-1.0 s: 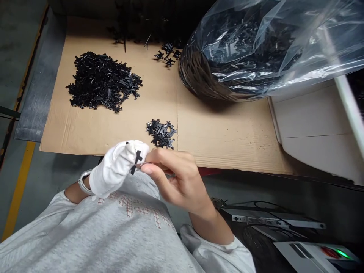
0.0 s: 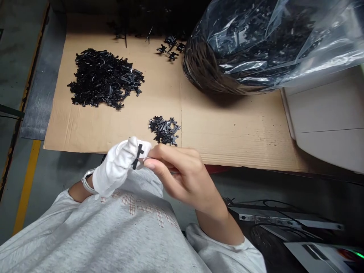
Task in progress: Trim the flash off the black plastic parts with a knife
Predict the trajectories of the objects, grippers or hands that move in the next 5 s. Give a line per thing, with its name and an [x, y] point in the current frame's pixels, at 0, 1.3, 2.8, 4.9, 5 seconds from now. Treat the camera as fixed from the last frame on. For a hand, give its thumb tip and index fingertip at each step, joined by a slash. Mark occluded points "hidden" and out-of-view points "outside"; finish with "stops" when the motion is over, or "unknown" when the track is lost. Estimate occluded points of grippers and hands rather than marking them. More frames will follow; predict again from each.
utility knife: [147, 160] [184, 133] [155, 103] [148, 154] [148, 153]
black plastic part: [138, 155] [147, 140] hidden hidden hidden
black plastic part: hidden hidden [126, 110] hidden [132, 150]
left hand: [141, 130]/[140, 164] [137, 134]/[140, 144] [103, 113]/[112, 123] unknown
right hand: [141, 160]/[152, 172] [148, 133]/[161, 143] [131, 109]/[134, 114] [140, 160]/[123, 143] [140, 161]/[124, 142]

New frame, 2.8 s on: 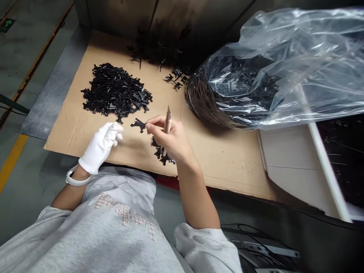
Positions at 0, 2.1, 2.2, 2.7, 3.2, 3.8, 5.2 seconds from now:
utility knife: [167, 124] [168, 173] [168, 171] [171, 174] [188, 153] [188, 155] [139, 123]
black plastic part: [139, 124] hidden [150, 165] [149, 169] [152, 158] [153, 158] hidden
right hand: [144, 125]/[145, 128] [159, 177]/[148, 159] [159, 178]/[148, 158] [158, 178]/[146, 163] [164, 156]/[153, 154] [162, 152]/[163, 161] [128, 125]/[127, 127]

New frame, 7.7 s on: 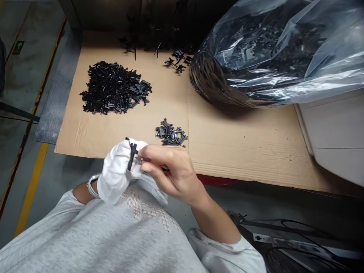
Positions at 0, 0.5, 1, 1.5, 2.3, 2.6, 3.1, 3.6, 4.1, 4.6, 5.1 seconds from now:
utility knife: [146, 161] [177, 140] [181, 125] [126, 113] [144, 105] [143, 122] [149, 151] [149, 159] [148, 157] [147, 159] [175, 138]
black plastic part: [132, 155] [136, 150] [153, 135] hidden hidden hidden hidden hidden hidden hidden hidden
black plastic part: hidden hidden hidden hidden [126, 115] [123, 121] [139, 147] [139, 155] [137, 153] [138, 159] [140, 147]
left hand: [130, 140]/[133, 166] [136, 135]/[130, 165] [131, 137]/[128, 153] [91, 129]/[96, 139] [116, 119]/[119, 124] [121, 114]/[124, 133] [138, 132]/[136, 166] [156, 150]/[137, 183] [140, 136]/[137, 175] [158, 150]/[138, 180] [138, 138]/[127, 163]
right hand: [141, 167]/[137, 161] [140, 142]/[138, 138] [155, 129]/[157, 134] [129, 113]/[126, 112] [128, 108]/[128, 113] [137, 119]/[130, 113] [144, 154]/[142, 153] [142, 162]/[153, 172] [143, 160]/[153, 170] [144, 162]/[154, 171] [139, 142]/[141, 136]

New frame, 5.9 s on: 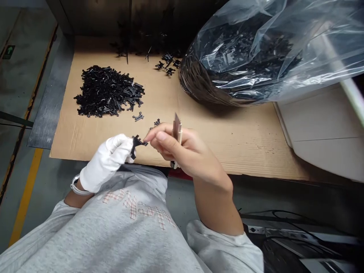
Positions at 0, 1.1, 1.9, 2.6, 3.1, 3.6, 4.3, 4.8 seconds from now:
utility knife: [177, 138] [148, 116] [162, 142] [156, 154] [152, 165] [151, 172] [144, 172] [147, 167]
black plastic part: [138, 117] [141, 117] [136, 137] [141, 148] [143, 164] [142, 174] [136, 169] [133, 164]
left hand: [133, 140]/[129, 156] [111, 131]/[110, 138] [142, 123]/[137, 141] [142, 152]/[144, 141] [160, 160]/[151, 169] [149, 145]/[134, 183] [157, 145]/[133, 181] [144, 143]/[132, 183]
right hand: [151, 135]/[146, 145] [148, 118]/[144, 119] [147, 133]/[140, 132] [144, 158]/[145, 143] [146, 170]/[153, 171] [142, 175]/[154, 176] [137, 171]/[148, 174] [137, 176]/[151, 169]

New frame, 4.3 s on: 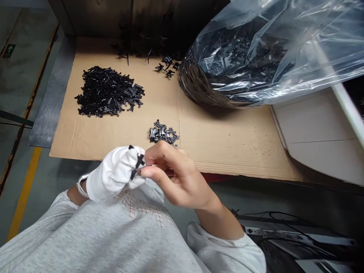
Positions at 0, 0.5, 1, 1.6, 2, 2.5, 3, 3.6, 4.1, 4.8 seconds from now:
utility knife: [143, 170] [147, 165] [168, 140] [142, 112] [133, 108] [154, 123] [147, 141] [141, 157] stops
black plastic part: [137, 165] [134, 161] [134, 148] hidden hidden hidden hidden hidden hidden hidden
black plastic part: hidden hidden hidden hidden hidden [132, 113] [128, 135] [133, 154] stops
left hand: [157, 144]/[133, 179] [144, 142]/[132, 181] unknown
right hand: [137, 169]/[148, 172] [137, 174]/[150, 168] [138, 142]/[141, 140] [140, 118]/[139, 112] [132, 112]/[132, 110] [137, 119]/[134, 121] [139, 146]/[134, 134] [138, 161]/[139, 164] stops

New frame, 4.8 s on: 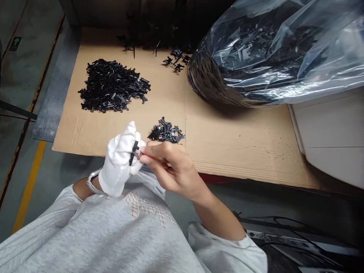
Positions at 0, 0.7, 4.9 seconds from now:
utility knife: [141, 155] [174, 138] [160, 157]
left hand: [136, 129]/[131, 158] [148, 133]/[142, 159] [134, 131]/[123, 166]
right hand: [142, 158]/[142, 164] [140, 145]/[142, 147] [158, 164]/[151, 152]

